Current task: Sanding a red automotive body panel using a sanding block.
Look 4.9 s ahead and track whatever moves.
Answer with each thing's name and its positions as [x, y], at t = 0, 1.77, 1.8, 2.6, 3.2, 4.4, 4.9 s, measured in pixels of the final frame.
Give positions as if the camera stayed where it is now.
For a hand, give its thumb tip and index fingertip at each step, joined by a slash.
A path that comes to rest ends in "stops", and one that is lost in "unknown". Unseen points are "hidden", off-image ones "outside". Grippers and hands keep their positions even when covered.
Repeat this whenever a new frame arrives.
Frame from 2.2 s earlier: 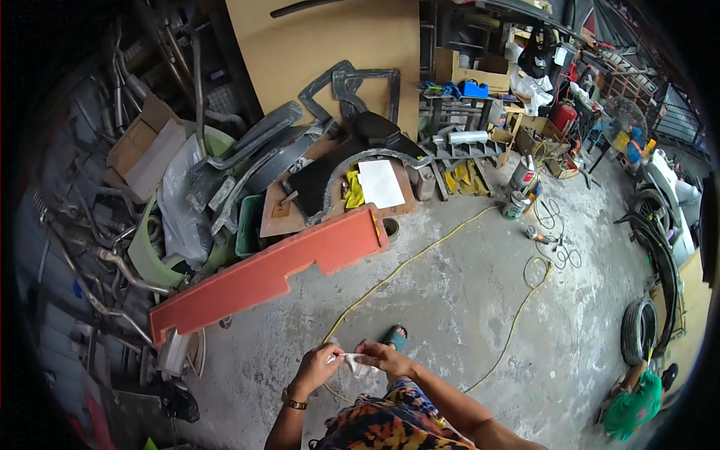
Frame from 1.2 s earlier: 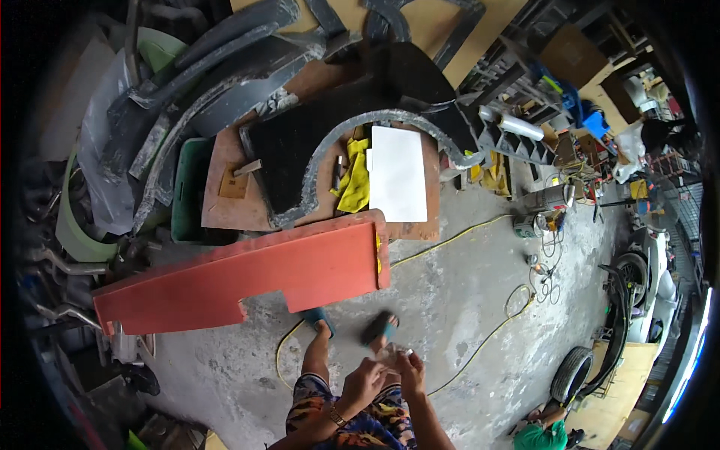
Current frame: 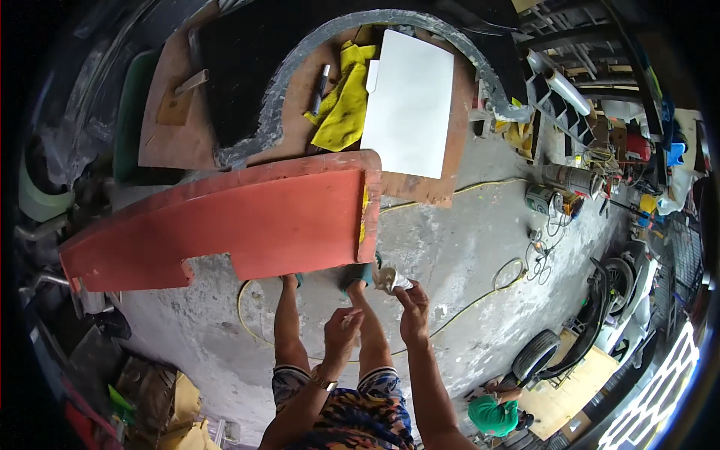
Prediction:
thin off-white wipe sheet: [391, 280] [358, 366] [358, 365] [367, 351] [405, 269] [364, 184] [350, 242]
small white wrapper and stick: hidden [328, 364] [328, 364] [308, 347] [298, 337] [296, 331] [294, 332]
left hand: [359, 311]/[359, 309] [341, 344]/[348, 344] [340, 345]/[347, 344] [356, 343]/[356, 337] [297, 341]/[292, 329] stops
right hand: [396, 288]/[398, 277] [368, 390]/[363, 378] [367, 389]/[362, 377] [376, 349]/[375, 342] [404, 267]/[405, 259] [366, 191]/[365, 176] [363, 256]/[358, 245]

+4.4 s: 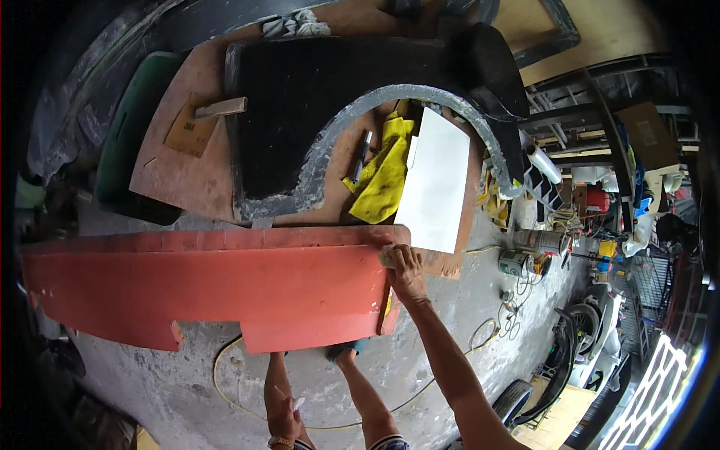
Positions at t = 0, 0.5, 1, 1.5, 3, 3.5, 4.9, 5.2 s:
thin off-white wipe sheet: [387, 256] [376, 314] [374, 284] [391, 282] [378, 296] [379, 294] [375, 285] [374, 283]
right hand: [388, 263]/[390, 249] [389, 327]/[387, 317] [377, 305]/[372, 291] [395, 298]/[393, 277] [381, 315]/[376, 307] [383, 312]/[376, 303] [378, 304]/[370, 291] [379, 303]/[374, 289]

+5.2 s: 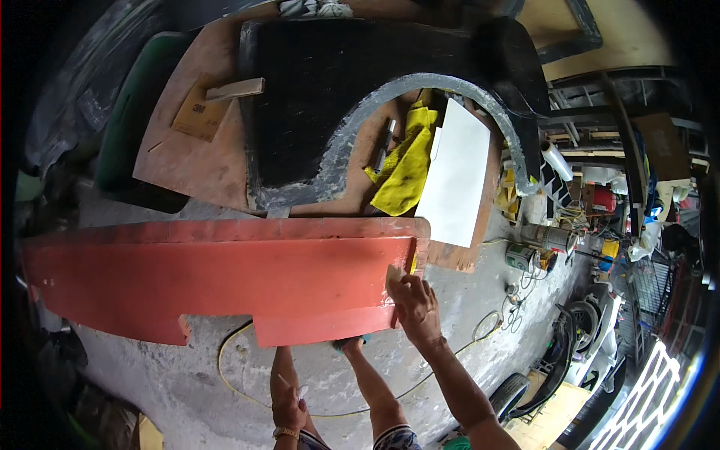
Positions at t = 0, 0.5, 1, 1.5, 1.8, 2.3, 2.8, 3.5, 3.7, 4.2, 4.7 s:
thin off-white wipe sheet: [395, 277] [374, 316] [338, 299] [332, 248] [385, 256] [252, 302] [328, 302] [318, 314] [300, 297] [312, 302] [340, 305]
right hand: [398, 297]/[395, 283] [379, 331]/[371, 318] [351, 317]/[338, 298] [351, 260]/[337, 247] [392, 270]/[383, 255] [271, 313]/[259, 294] [341, 284]/[334, 280] [325, 303]/[325, 299] [307, 287]/[310, 284] [322, 294]/[326, 289] [354, 297]/[353, 293]

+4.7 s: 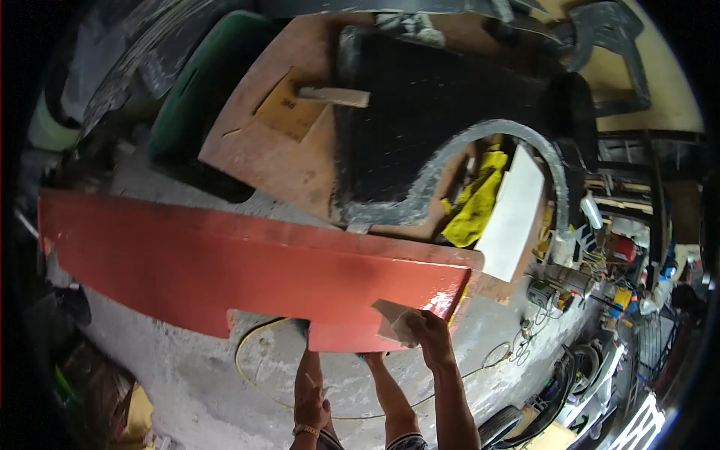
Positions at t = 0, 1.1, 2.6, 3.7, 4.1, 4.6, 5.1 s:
thin off-white wipe sheet: [394, 321] [406, 281] [401, 276] [451, 362] [455, 347] [448, 344] [441, 340]
right hand: [410, 315]/[407, 311] [419, 272]/[412, 272] [412, 274]/[413, 267] [459, 360]/[458, 357] [459, 353]/[462, 348] [447, 355]/[448, 347] [444, 339]/[452, 334]

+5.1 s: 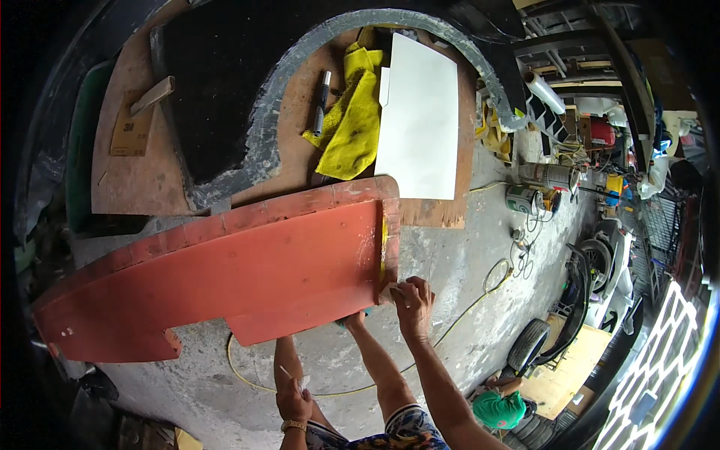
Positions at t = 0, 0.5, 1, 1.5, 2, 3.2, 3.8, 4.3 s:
thin off-white wipe sheet: [390, 292] [387, 292] [384, 296] [384, 284] [389, 294] [379, 257] [376, 245] [393, 248]
right hand: [395, 291]/[401, 282] [391, 297]/[395, 285] [382, 294]/[391, 290] [378, 280]/[388, 285] [384, 292]/[395, 297] [376, 259]/[386, 259] [372, 248]/[382, 249] [390, 248]/[399, 250]

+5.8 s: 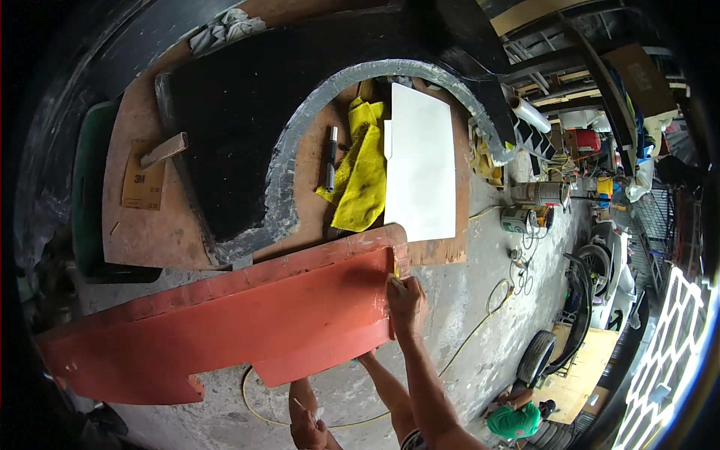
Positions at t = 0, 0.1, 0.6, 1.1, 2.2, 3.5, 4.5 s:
thin off-white wipe sheet: [396, 283] [395, 276] [383, 303] [309, 287] [309, 291] [305, 336] [305, 380]
right hand: [390, 279]/[399, 284] [392, 274]/[402, 281] [380, 305]/[389, 309] [309, 289]/[312, 282] [314, 296]/[311, 288] [306, 336]/[306, 335] [309, 385]/[304, 377]

